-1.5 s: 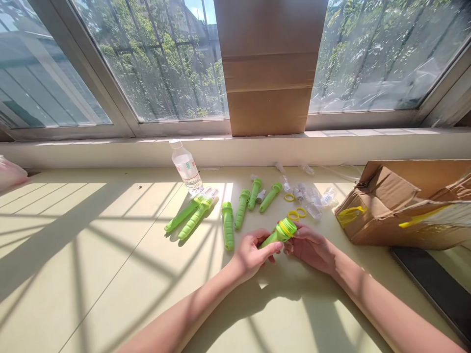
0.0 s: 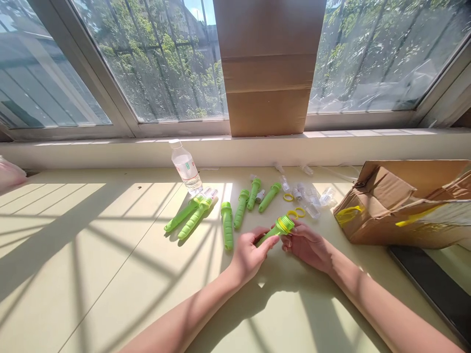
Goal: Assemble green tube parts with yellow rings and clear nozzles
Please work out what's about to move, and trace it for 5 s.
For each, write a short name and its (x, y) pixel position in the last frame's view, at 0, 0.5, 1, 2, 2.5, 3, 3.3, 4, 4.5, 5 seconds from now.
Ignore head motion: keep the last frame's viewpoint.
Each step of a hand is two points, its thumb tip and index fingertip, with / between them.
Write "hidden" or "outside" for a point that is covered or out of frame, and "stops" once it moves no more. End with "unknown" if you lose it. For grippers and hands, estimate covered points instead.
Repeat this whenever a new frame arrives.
green plastic tube: (274, 232) (278, 237) (277, 238) (275, 241) (273, 233) (276, 234) (275, 236) (277, 238) (276, 238) (280, 253)
yellow ring: (283, 226) (285, 230) (284, 231) (282, 234) (281, 228) (280, 231) (280, 232) (279, 235) (281, 234) (286, 239)
left hand: (278, 235)/(275, 243) (278, 233)/(271, 258) (287, 247)/(277, 245) (278, 236)/(274, 258) (275, 237)/(270, 237) (272, 234)/(268, 252) (280, 241)/(271, 245) (276, 233)/(273, 257) (288, 250)/(276, 249) (291, 248)/(282, 273)
right hand: (288, 230)/(282, 225) (289, 232)/(283, 227) (287, 232)/(280, 229) (287, 236)/(280, 232) (286, 229)/(284, 226) (287, 232)/(282, 227) (287, 232)/(283, 229) (287, 234)/(281, 226) (287, 231)/(284, 230) (280, 232)/(278, 234)

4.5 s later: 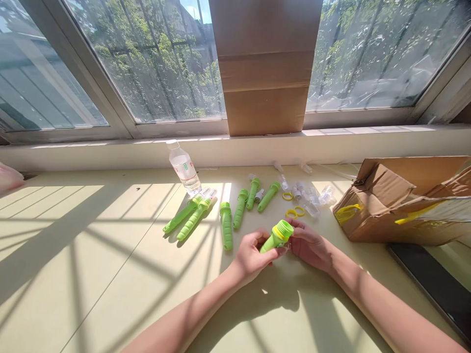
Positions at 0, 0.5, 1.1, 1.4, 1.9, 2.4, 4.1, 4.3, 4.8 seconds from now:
green plastic tube: (275, 238) (279, 253) (258, 225) (279, 222) (299, 210) (304, 208) (299, 207) (293, 209) (278, 218)
yellow ring: (280, 234) (285, 239) (254, 218) (272, 211) (298, 201) (305, 200) (298, 199) (290, 199) (270, 210)
white translucent nozzle insert: hidden hidden hidden hidden hidden hidden hidden (278, 176) (260, 194)
left hand: (287, 250)/(275, 249) (290, 248)/(282, 273) (263, 226)/(262, 220) (268, 231)/(269, 225) (265, 218)/(266, 211) (286, 202)/(284, 187) (292, 185)/(294, 185) (284, 173)/(279, 179) (266, 186)/(253, 197)
right hand: (286, 231)/(283, 230) (279, 232)/(277, 234) (266, 251)/(262, 224) (280, 239)/(273, 222) (289, 217)/(295, 227) (293, 214)/(298, 225) (289, 214)/(296, 226) (285, 215)/(292, 223) (275, 226)/(277, 227)

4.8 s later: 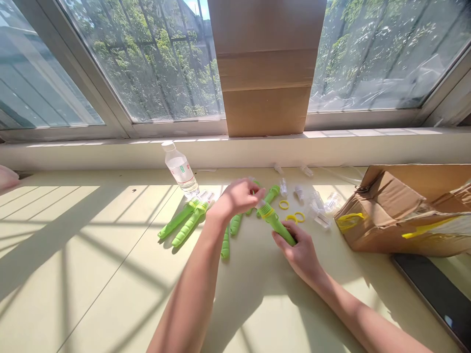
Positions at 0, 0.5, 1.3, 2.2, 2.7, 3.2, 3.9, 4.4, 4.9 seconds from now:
green plastic tube: (277, 225) (279, 228) (294, 227) (296, 230) (301, 229) (299, 229) (284, 226) (278, 229) (279, 230)
yellow ring: (269, 216) (272, 220) (293, 219) (296, 222) (301, 222) (299, 220) (281, 218) (273, 221) (272, 220)
white translucent nozzle insert: (258, 200) (265, 202) (290, 198) (295, 201) (301, 200) (299, 200) (274, 199) (264, 206) (265, 208)
clear nozzle cap: (322, 222) (322, 222) (322, 222) (322, 222) (322, 222) (288, 203) (237, 176) (243, 207) (254, 210)
left hand: (265, 191)/(252, 203) (272, 197)/(272, 195) (284, 200)/(284, 203) (313, 225)/(313, 224) unknown
right hand: (274, 233)/(276, 234) (274, 236)/(281, 246) (278, 231)/(295, 246) (280, 230)/(295, 251) (284, 229)/(298, 250) (283, 229)/(297, 247) (273, 233)/(291, 245) (271, 236)/(287, 244) (273, 235)/(280, 238)

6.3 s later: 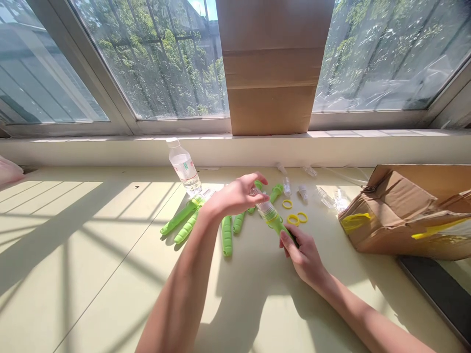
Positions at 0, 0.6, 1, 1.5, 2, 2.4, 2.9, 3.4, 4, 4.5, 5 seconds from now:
yellow ring: (274, 221) (278, 217) (277, 222) (284, 223) (281, 221) (285, 221) (278, 222) stops
clear nozzle cap: (261, 201) (271, 202) (267, 200) (280, 205) (277, 203) (276, 204) (275, 205) (274, 204) (274, 202) hidden hidden
left hand: (270, 197)/(269, 188) (273, 164)/(269, 177) (265, 161)/(266, 180) (285, 160)/(277, 188) (285, 163)/(279, 184) (286, 168)/(278, 191) (283, 171)/(275, 190) (284, 169)/(276, 190) (272, 168)/(279, 187) (283, 169)/(277, 192) (286, 171)/(274, 197)
right hand: (280, 233)/(282, 243) (281, 232)/(283, 237) (282, 234)/(283, 247) (278, 234)/(287, 242) (273, 236)/(289, 247) (278, 234)/(288, 243) (269, 241)/(284, 248) (272, 234)/(286, 242) (270, 241)/(282, 251) (281, 230)/(288, 236) (270, 235)/(278, 240)

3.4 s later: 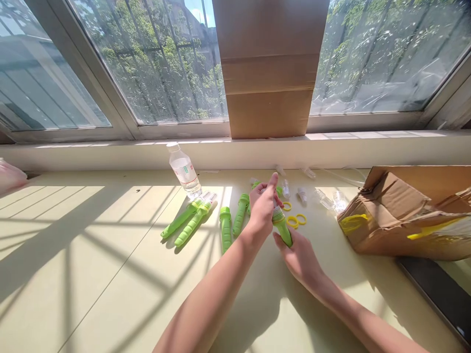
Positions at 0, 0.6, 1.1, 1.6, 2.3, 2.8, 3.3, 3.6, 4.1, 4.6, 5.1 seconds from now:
left hand: (281, 173)/(274, 193) (269, 172)/(277, 190) (280, 173)/(274, 195) (283, 175)/(272, 200) (286, 176)/(269, 200) (282, 175)/(278, 197) (289, 177)/(274, 200) (290, 177)/(271, 199) (285, 173)/(278, 196) (292, 178)/(278, 203) (295, 187)/(275, 202)
right hand: (271, 237)/(284, 245) (268, 244)/(281, 254) (280, 233)/(286, 239) (269, 237)/(277, 242) (270, 244)/(282, 252) (269, 237)/(282, 245) (273, 237)/(279, 243) (268, 245)/(283, 250) (268, 241)/(283, 248) (276, 236)/(283, 244) (267, 251)/(284, 252)

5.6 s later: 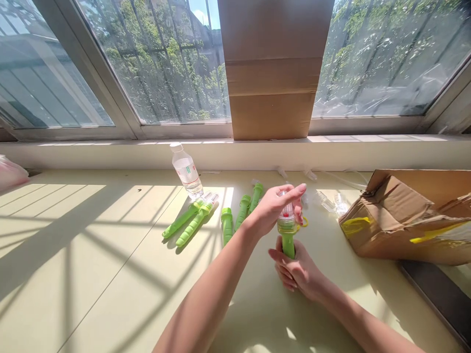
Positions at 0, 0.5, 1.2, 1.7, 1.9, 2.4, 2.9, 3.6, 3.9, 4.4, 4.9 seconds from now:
green plastic tube: (288, 241) (267, 233) hidden hidden hidden hidden hidden hidden (204, 227) stops
yellow ring: (287, 229) (274, 213) hidden hidden hidden hidden hidden hidden (212, 211) stops
white translucent nozzle insert: (287, 210) (280, 194) hidden hidden hidden hidden hidden hidden (218, 202) stops
clear nozzle cap: (287, 207) (282, 189) hidden hidden hidden hidden hidden hidden (219, 199) stops
green plastic tube: (227, 228) (227, 228) (227, 228) (227, 228) (227, 228) (227, 228) (226, 235) (232, 248) (258, 252) (258, 270) (266, 246)
left hand: (313, 190)/(296, 204) (298, 195)/(287, 197) (229, 198)/(222, 196) (229, 200)/(221, 201) (228, 201)/(221, 201) (228, 203)/(224, 201) (230, 206)/(229, 202) (245, 218)/(249, 210) (276, 222)/(278, 217) (287, 251)/(275, 238) (272, 250)/(273, 243)
right hand: (268, 249)/(286, 258) (271, 247)/(268, 246) (275, 240)/(266, 250) (275, 240)/(267, 253) (274, 239)/(266, 253) (274, 240)/(266, 254) (273, 241)/(266, 255) (272, 241)/(266, 254) (277, 239)/(275, 253) (293, 228)/(292, 228) (293, 232)/(291, 230)

